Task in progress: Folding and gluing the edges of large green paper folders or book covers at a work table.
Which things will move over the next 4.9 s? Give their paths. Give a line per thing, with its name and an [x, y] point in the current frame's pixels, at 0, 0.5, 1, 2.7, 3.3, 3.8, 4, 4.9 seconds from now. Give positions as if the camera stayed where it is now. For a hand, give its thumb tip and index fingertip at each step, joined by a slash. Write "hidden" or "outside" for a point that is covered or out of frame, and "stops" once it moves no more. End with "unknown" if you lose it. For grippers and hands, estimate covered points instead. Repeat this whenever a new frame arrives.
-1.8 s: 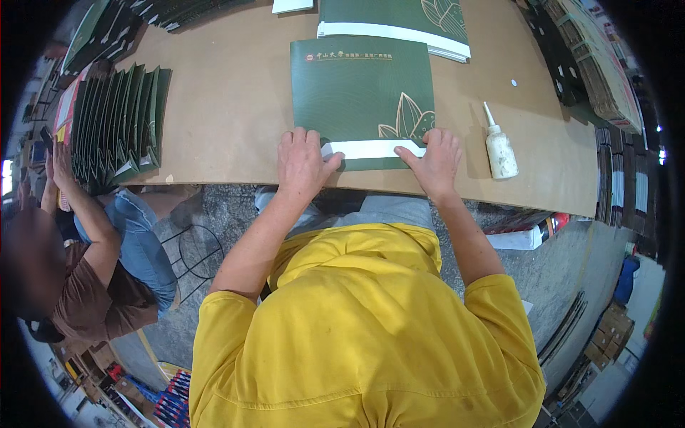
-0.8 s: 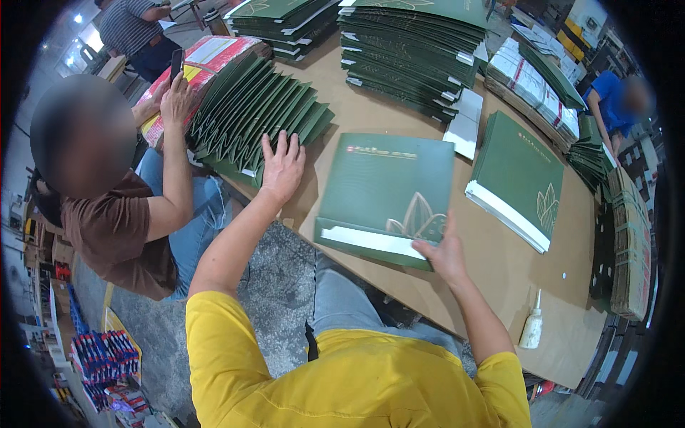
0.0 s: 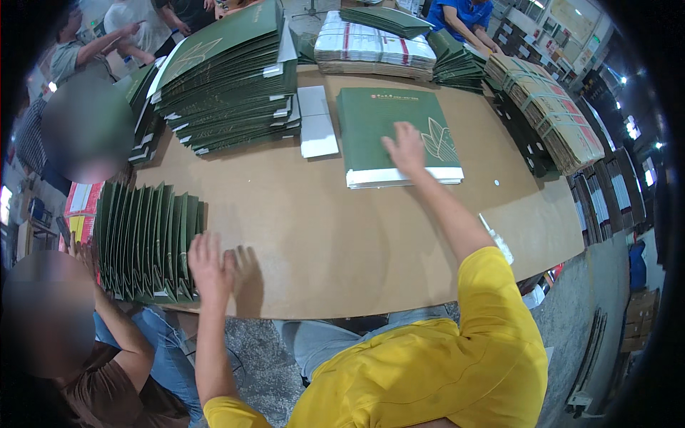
green paper bag with gold leaf print: [397, 135] [391, 253] [389, 264] [365, 262] [379, 245] [381, 245] [383, 248] [386, 252]
left hand: [223, 253]/[214, 233] [343, 202]/[342, 188] [345, 215]/[341, 212] [339, 247]/[314, 227] [326, 224]/[316, 227] [329, 221]/[322, 221] [335, 226]/[325, 210] [357, 215]/[335, 192]
right hand: [382, 139]/[398, 123] [408, 299]/[415, 271] [419, 290]/[421, 277] [399, 263]/[415, 229] [422, 215]/[429, 211] [422, 201]/[424, 205] [414, 180]/[417, 177] [432, 247]/[431, 238]

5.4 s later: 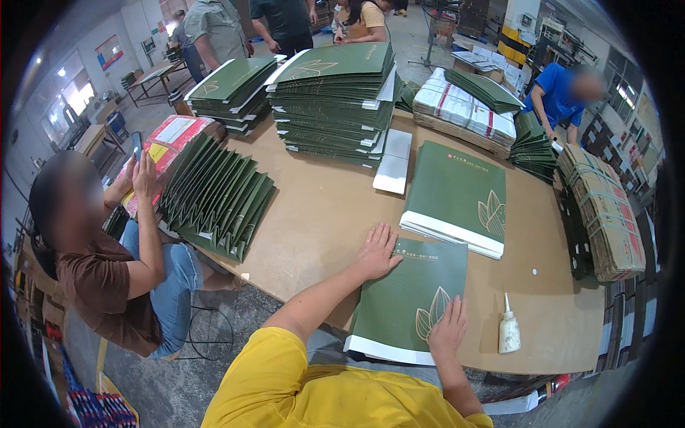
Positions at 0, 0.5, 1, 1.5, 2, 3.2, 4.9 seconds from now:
left hand: [399, 256]/[391, 230] [399, 259]/[401, 237] [399, 257]/[400, 235] [371, 293]/[371, 273] [371, 314]/[368, 286] [335, 321]/[352, 312] [339, 314]/[348, 308]
right hand: [437, 321]/[452, 300] [434, 270]/[461, 254] [425, 288]/[454, 269] [412, 320]/[443, 296] unknown

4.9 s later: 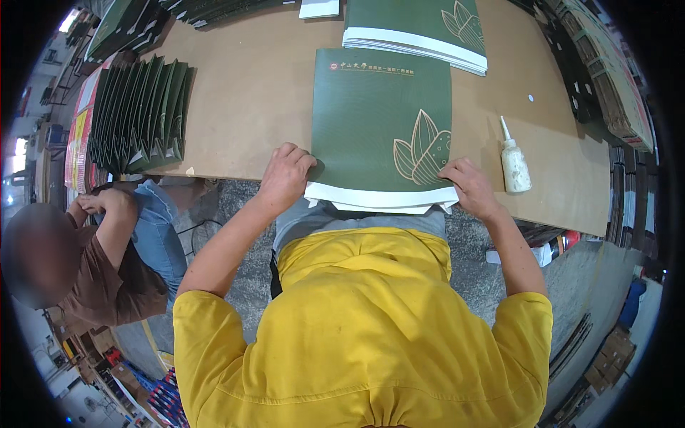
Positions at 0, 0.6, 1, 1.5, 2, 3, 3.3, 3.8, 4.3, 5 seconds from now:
green paper bag with gold leaf print: [382, 128] [383, 112] [380, 113] [379, 112] [380, 114] [381, 117] stops
left hand: [304, 171]/[313, 162] [298, 159]/[301, 151] [303, 160]/[304, 156] [302, 151]/[311, 148] [309, 159]/[306, 154] [307, 159]/[301, 141] [410, 206]/[428, 192] [438, 172]/[432, 168] [442, 178]/[441, 171] [432, 178]/[436, 161]
right hand: [455, 182]/[443, 173] [456, 165]/[445, 160] [349, 162]/[344, 162] [324, 170]/[325, 166] [325, 173]/[328, 165] [439, 183]/[445, 171] [443, 173]/[445, 170] [448, 166]/[446, 170] [457, 172]/[461, 164] [461, 158]/[455, 153]

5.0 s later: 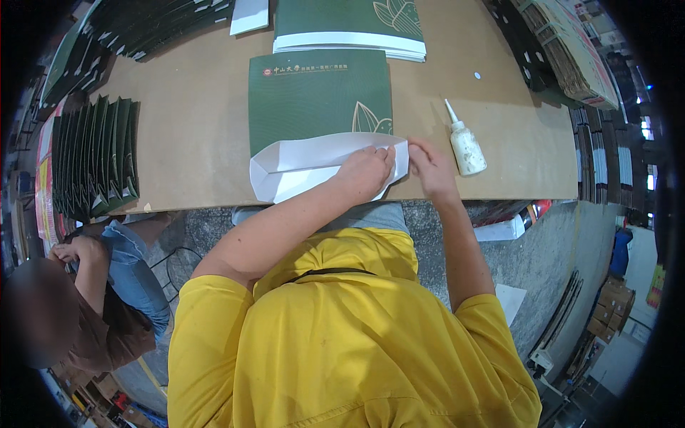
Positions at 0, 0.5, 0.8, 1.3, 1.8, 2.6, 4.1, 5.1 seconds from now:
left hand: [383, 172]/[385, 155] [326, 217]/[334, 192] [286, 167]/[258, 139] [306, 155]/[276, 132] [327, 181]/[294, 146] [257, 164]/[239, 141] [272, 156]/[271, 136] [274, 153]/[272, 151]
right hand: [410, 148]/[405, 144] [336, 167]/[366, 129] [332, 162]/[365, 127] [330, 157]/[357, 122] [338, 156]/[360, 124] [354, 156]/[368, 125] [377, 149]/[373, 128] [385, 150]/[379, 143]

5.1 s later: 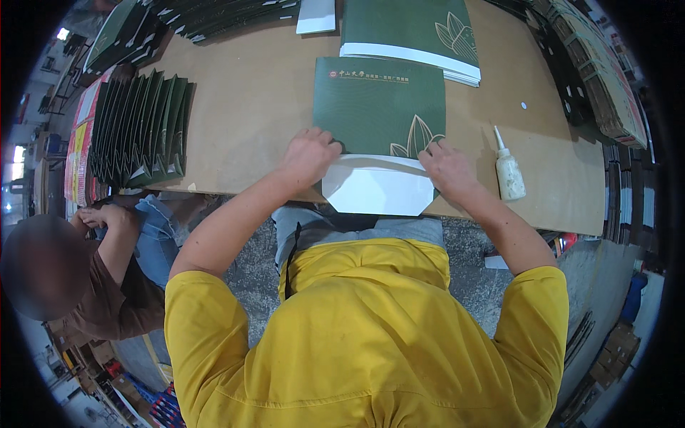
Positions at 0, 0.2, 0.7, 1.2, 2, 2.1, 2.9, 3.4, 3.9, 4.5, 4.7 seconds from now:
green paper bag with gold leaf print: [379, 133] [378, 134] [378, 140] [374, 137] [402, 130] [404, 130] [414, 135] [443, 130] [440, 132] [433, 132] [430, 132]
left hand: [328, 155]/[326, 153] [329, 176]/[335, 161] [320, 203]/[329, 175] [300, 178]/[299, 158] [367, 194]/[375, 177] [377, 192]/[384, 177] [412, 185]/[407, 152] [446, 203]/[447, 180] [442, 209]/[445, 174] [459, 211]/[468, 178] [460, 211]/[470, 182]
right hand: [433, 167]/[428, 160] [425, 181]/[416, 162] [428, 215]/[425, 179] [436, 217]/[436, 177] [403, 199]/[397, 185] [412, 198]/[404, 184] [454, 202]/[454, 178] [476, 202]/[482, 169] [479, 198]/[493, 176] [502, 196]/[501, 165] [501, 196]/[503, 165]

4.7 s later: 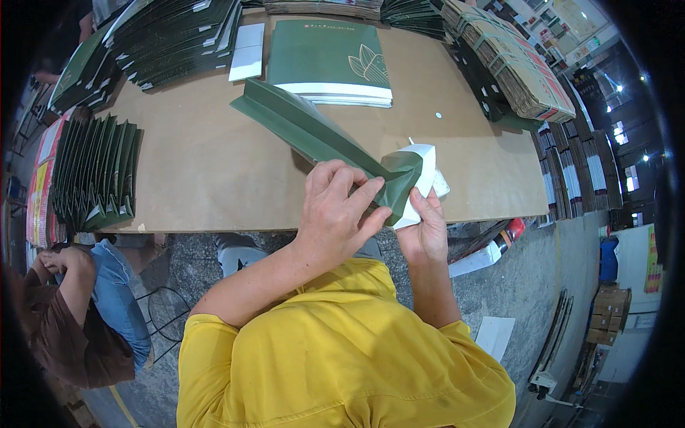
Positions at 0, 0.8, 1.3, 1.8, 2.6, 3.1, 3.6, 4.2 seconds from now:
green paper bag with gold leaf print: [338, 147] [325, 143] [319, 141] [316, 141] [316, 143] [314, 144] [306, 143] [297, 147]
left hand: [378, 210]/[379, 180] [365, 200]/[359, 185] [370, 194]/[361, 183] [361, 192]/[357, 188] [352, 185]/[344, 179] [349, 178]/[350, 169] [338, 177]/[336, 171] [328, 183]/[319, 184]
right hand: [415, 189]/[414, 163] [386, 186]/[387, 165] [386, 184]/[387, 162] [375, 185]/[375, 160] [378, 176]/[379, 155] [380, 175]/[384, 151] [367, 170]/[357, 146] [338, 176]/[340, 158]

